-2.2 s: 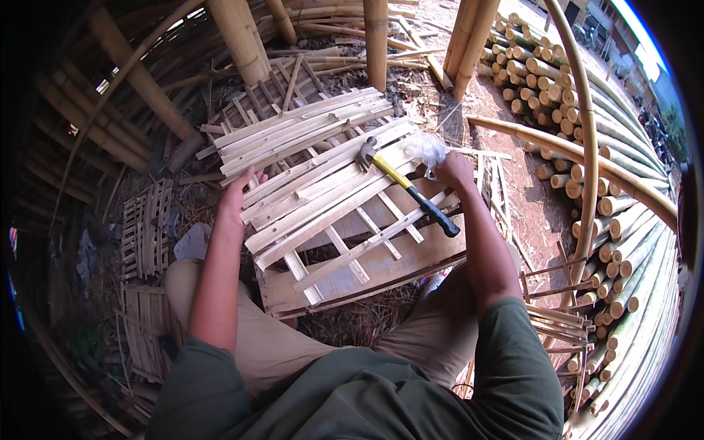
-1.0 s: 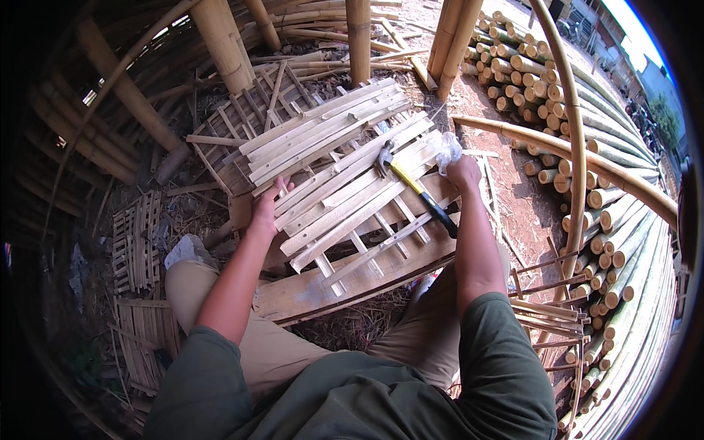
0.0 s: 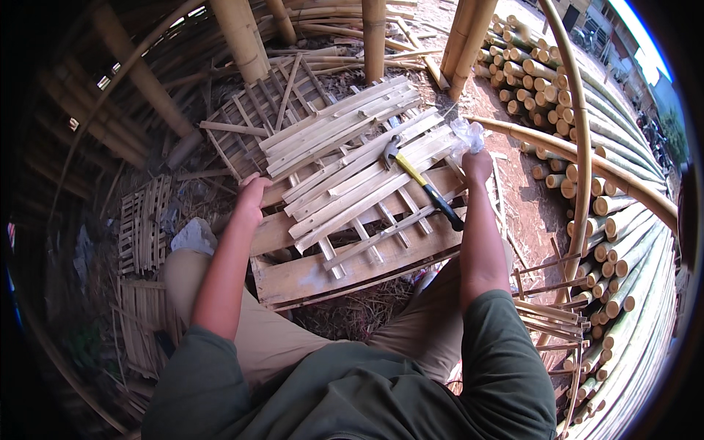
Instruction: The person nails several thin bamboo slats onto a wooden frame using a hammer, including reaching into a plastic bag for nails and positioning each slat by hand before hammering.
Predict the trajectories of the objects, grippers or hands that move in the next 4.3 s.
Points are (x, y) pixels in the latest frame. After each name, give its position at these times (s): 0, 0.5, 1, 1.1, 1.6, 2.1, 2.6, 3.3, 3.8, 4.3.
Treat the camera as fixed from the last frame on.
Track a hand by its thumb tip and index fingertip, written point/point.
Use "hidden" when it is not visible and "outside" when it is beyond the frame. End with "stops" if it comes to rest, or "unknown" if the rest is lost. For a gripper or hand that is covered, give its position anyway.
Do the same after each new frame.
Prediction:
clear plastic nail bag: (466, 136) (477, 125) (344, 191) (341, 186) (335, 183) (357, 177) (347, 185) (358, 190) (358, 191) (360, 179)
left hand: (271, 176)/(264, 173) (325, 220)/(327, 208) (336, 181)/(329, 185) (328, 178)/(324, 186) (326, 179)/(320, 180) (329, 186)/(327, 191) (330, 199)/(335, 187) (328, 211)/(347, 182) (336, 212)/(351, 187) (335, 207)/(349, 180)
right hand: (470, 151)/(472, 152) (475, 129)/(474, 127) (341, 204)/(338, 187) (342, 203)/(344, 189) (344, 201)/(356, 195) (391, 152)/(405, 158) (376, 190)/(360, 186) (376, 195)/(379, 200) (375, 190)/(381, 195) (377, 180)/(381, 184)

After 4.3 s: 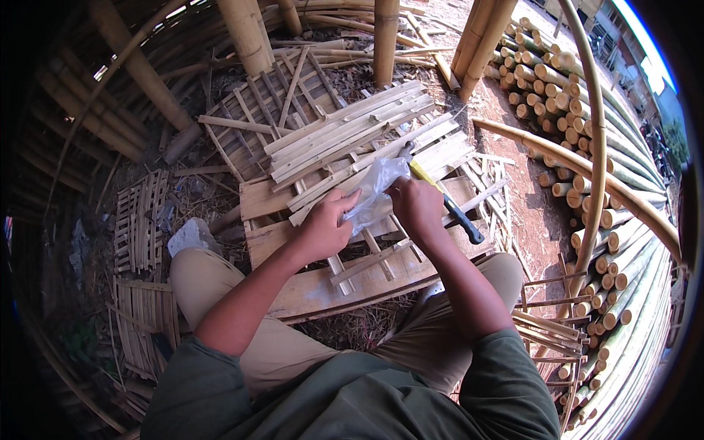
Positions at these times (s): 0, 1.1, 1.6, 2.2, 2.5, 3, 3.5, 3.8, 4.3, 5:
bamboo slat panel: (368, 154) (368, 154) (368, 154) (368, 154) (368, 154) (368, 154) (368, 154) (368, 154) (380, 177) (382, 177)
yellow-handled claw hammer: (437, 189) (437, 189) (437, 189) (437, 189) (437, 189) (437, 189) (434, 185) (433, 176) (494, 161) (502, 164)
clear plastic nail bag: (374, 189) (352, 172) (262, 185) (353, 320) (352, 317) (362, 328) stops
left hand: (346, 219)/(361, 190) (314, 182)/(322, 152) (233, 189)/(250, 158) (291, 217)/(325, 198) (318, 225)/(343, 206) (370, 300)/(385, 280) (345, 241)/(351, 234) (307, 193)/(307, 189) stops
right hand: (391, 190)/(395, 194) (395, 171)/(399, 175) (361, 224)/(368, 221) (368, 335)/(379, 329) (365, 328)/(374, 325) (376, 277)/(382, 292) (424, 208)/(447, 195) (436, 193)/(448, 191) (472, 174)/(492, 183) (489, 188)/(499, 188)

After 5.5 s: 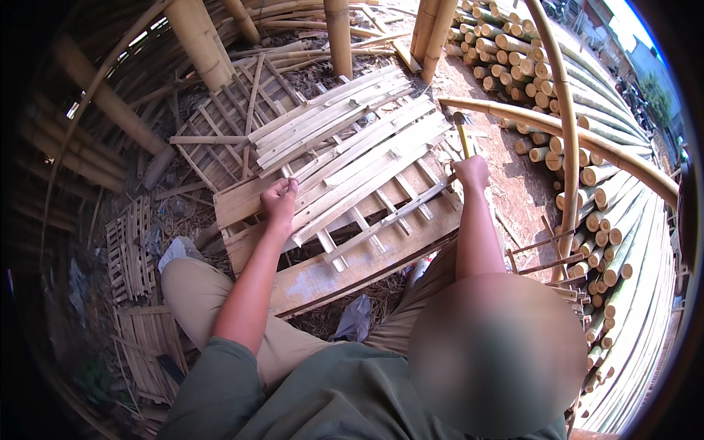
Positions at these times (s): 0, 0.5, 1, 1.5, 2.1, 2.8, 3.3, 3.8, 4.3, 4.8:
yellow-handled claw hammer: (464, 145) (400, 181) (396, 211) (393, 208) (366, 190) (362, 198) (358, 203) stops
thin bamboo slat: (368, 186) (368, 186) (368, 186) (355, 206) (357, 202) (367, 190) (370, 186) (376, 178) stops
left hand: (295, 180)/(295, 180) (297, 183)/(297, 181) (299, 183)/(301, 182) (316, 266)/(317, 260) (310, 280)/(315, 254) (308, 274)/(311, 270) (309, 265)/(312, 242) (310, 215)/(309, 212) stops
right hand: (459, 165)/(467, 168) (404, 190)/(427, 214) (394, 218)/(418, 231) (393, 217)/(415, 227) (366, 210)/(383, 208) (359, 211)/(375, 210) (355, 207)/(371, 211) (355, 206)/(369, 208) (353, 208)/(366, 201) (353, 210)/(366, 202)

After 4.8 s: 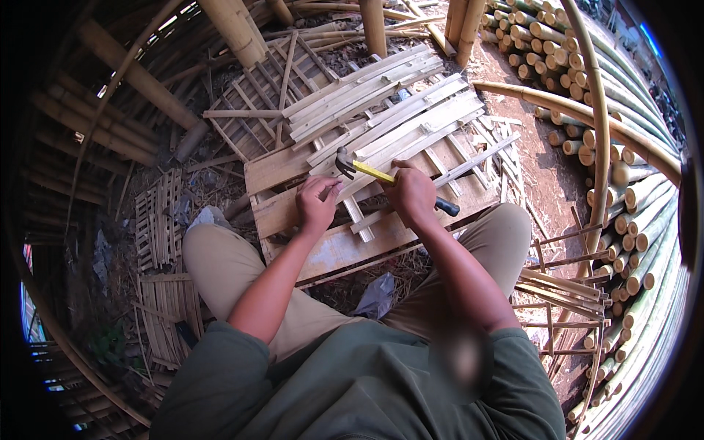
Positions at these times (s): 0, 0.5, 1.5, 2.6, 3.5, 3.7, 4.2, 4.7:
yellow-handled claw hammer: (386, 177) (386, 178) (383, 194) (376, 191) (378, 189) (379, 191) (385, 184) (376, 189)
right hand: (382, 184)/(396, 177) (384, 183)/(396, 178) (389, 206)/(408, 222) (384, 204)/(400, 216) (382, 205)/(396, 217) (383, 209)/(396, 220) (386, 200)/(398, 212) (377, 201)/(384, 190)

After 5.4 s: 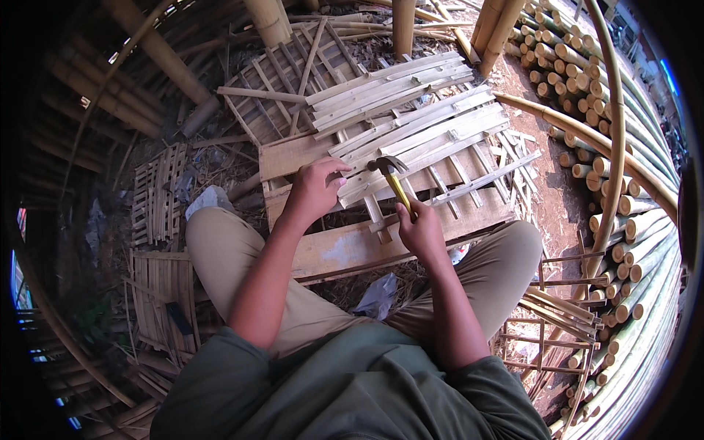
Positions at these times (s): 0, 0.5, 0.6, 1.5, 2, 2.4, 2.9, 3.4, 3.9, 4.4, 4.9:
yellow-handled claw hammer: (400, 194) (401, 195) (400, 195) (401, 194) (400, 196) (394, 187) (394, 181) (394, 185) (390, 187) (439, 179) (457, 195)
left hand: (344, 184)/(347, 169) (370, 194)/(366, 173) (362, 198)/(358, 179) (370, 188)/(364, 191) (369, 190)/(359, 187) (366, 186)/(358, 181) (372, 190)/(365, 190) (372, 187)/(366, 186) (369, 188)/(363, 186) (374, 189)/(365, 188) (352, 157)/(343, 145)
right hand: (400, 207)/(403, 197) (400, 208)/(402, 204) (400, 208)/(401, 205) (402, 205)/(405, 200) (409, 215)/(409, 196) (412, 218)/(400, 193) (410, 214)/(399, 194) (410, 213)/(402, 192) (407, 214)/(400, 205) (433, 197)/(440, 215) (431, 203)/(443, 218)

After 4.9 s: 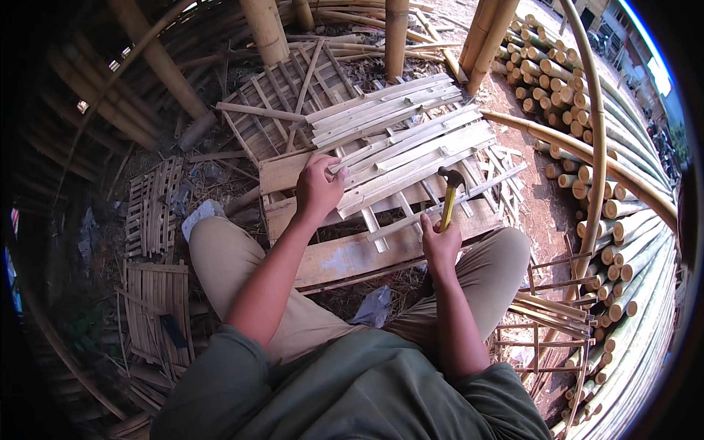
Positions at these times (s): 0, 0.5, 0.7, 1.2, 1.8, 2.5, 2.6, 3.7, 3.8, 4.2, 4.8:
bamboo slat panel: (400, 145) (400, 145) (394, 148) (399, 152) (393, 142) (384, 122) (363, 125) (343, 169) stops
yellow-handled claw hammer: (448, 208) (442, 210) (440, 210) (435, 209) (453, 197) (466, 154) (457, 129) (463, 131) (461, 145) (453, 163) (462, 171)
left hand: (349, 174)/(340, 163) (338, 111)/(330, 101) (335, 108)/(326, 107) (337, 98)/(334, 108) (330, 89)/(323, 96) (275, 96)/(283, 106) (264, 127)/(275, 132) (328, 235)/(330, 226) (323, 239)/(325, 231) (309, 242)/(310, 242) (271, 190)/(264, 190)
right hand: (424, 216)/(435, 230) (416, 222)/(426, 232) (413, 221)/(422, 232) (411, 225)/(424, 231) (433, 222)/(444, 227) (440, 184)/(463, 190) (442, 161)/(459, 159) (448, 156)/(467, 161) (445, 171)/(461, 174) (440, 187)/(455, 189) (442, 181)/(453, 179)

